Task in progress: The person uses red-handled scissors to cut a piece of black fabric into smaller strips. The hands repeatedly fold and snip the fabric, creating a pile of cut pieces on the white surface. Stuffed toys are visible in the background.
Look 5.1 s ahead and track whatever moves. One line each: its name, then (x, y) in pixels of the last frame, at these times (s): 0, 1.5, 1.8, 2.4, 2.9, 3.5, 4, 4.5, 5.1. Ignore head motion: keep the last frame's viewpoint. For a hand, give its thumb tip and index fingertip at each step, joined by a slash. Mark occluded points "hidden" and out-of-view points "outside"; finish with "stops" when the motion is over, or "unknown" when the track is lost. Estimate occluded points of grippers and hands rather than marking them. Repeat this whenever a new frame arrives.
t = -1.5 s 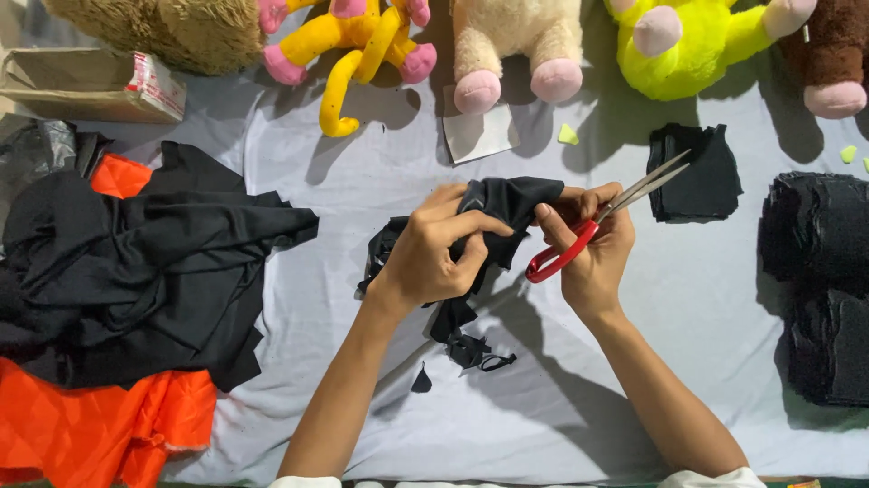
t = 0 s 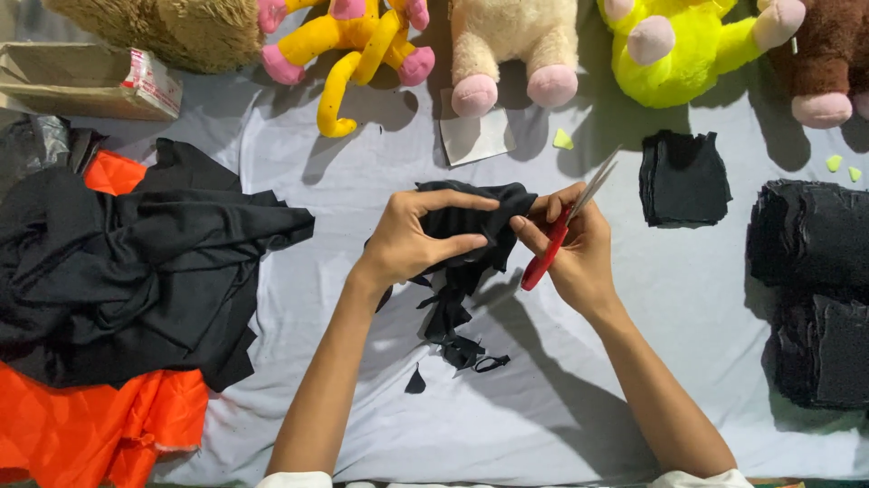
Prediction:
red-handled scissors: (563, 228) (524, 279) (521, 276) (523, 274) (520, 272) (524, 274) (523, 270) stops
left hand: (485, 246)/(493, 205) (464, 253)/(484, 194) (469, 253)/(483, 195) (473, 255)/(487, 194) (469, 254)/(487, 190) (478, 247)/(489, 177) (476, 256)/(488, 172) (496, 247)/(491, 164) (495, 251)/(492, 163)
right hand: (517, 222)/(551, 222) (507, 290)/(513, 297) (503, 284)/(515, 297) (506, 283)/(514, 294) (501, 280)/(513, 295) (504, 275)/(510, 289) (501, 270)/(507, 292) (516, 268)/(509, 288) (512, 267)/(508, 287)

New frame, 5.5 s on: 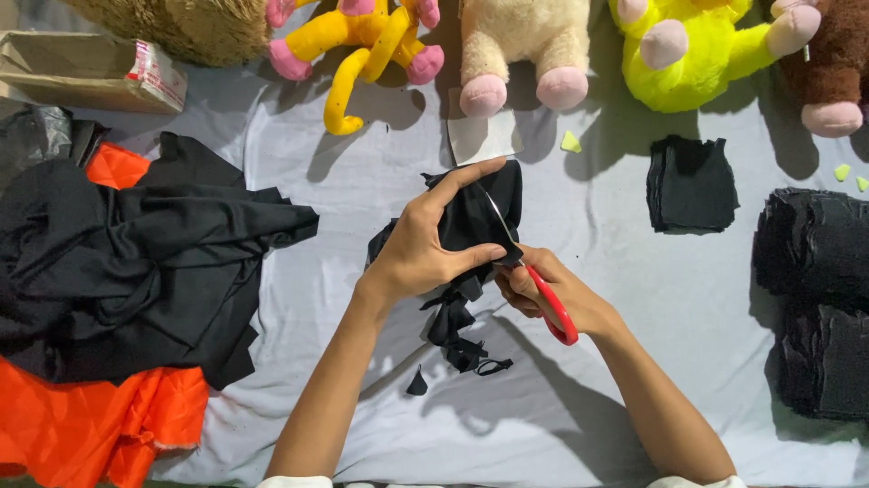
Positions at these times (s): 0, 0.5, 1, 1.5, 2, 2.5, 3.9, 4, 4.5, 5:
ragged piece of black fabric: (475, 220) (480, 220) (480, 223) (482, 224) (486, 225) (486, 226) (486, 228) (483, 228) (470, 235) (465, 236)
left hand: (506, 253)/(503, 161) (514, 258)/(506, 163) (517, 259)/(512, 164) (517, 258)/(515, 164) (518, 260)/(516, 166) (521, 265)/(519, 166) (522, 269)/(513, 155) (519, 269)/(507, 153) (483, 219)/(486, 170) (477, 242)/(483, 173)
right hand: (514, 268)/(511, 289) (513, 263)/(509, 284) (518, 267)/(507, 285) (515, 267)/(509, 286) (511, 262)/(514, 286) (512, 261)/(514, 282) (523, 268)/(514, 283) (527, 269)/(516, 286) (516, 277)/(517, 288) (517, 287)/(517, 294)

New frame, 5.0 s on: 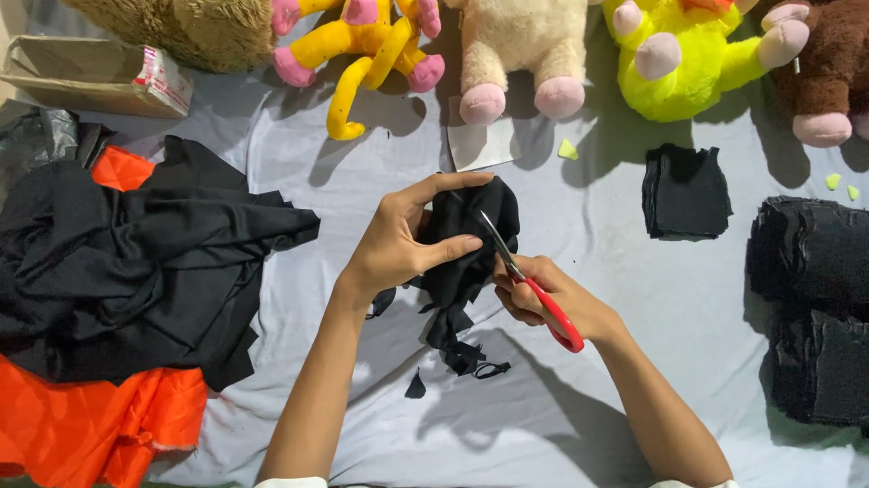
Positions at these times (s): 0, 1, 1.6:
left hand: (478, 246)/(484, 179) (483, 260)/(489, 183) (470, 267)/(490, 189)

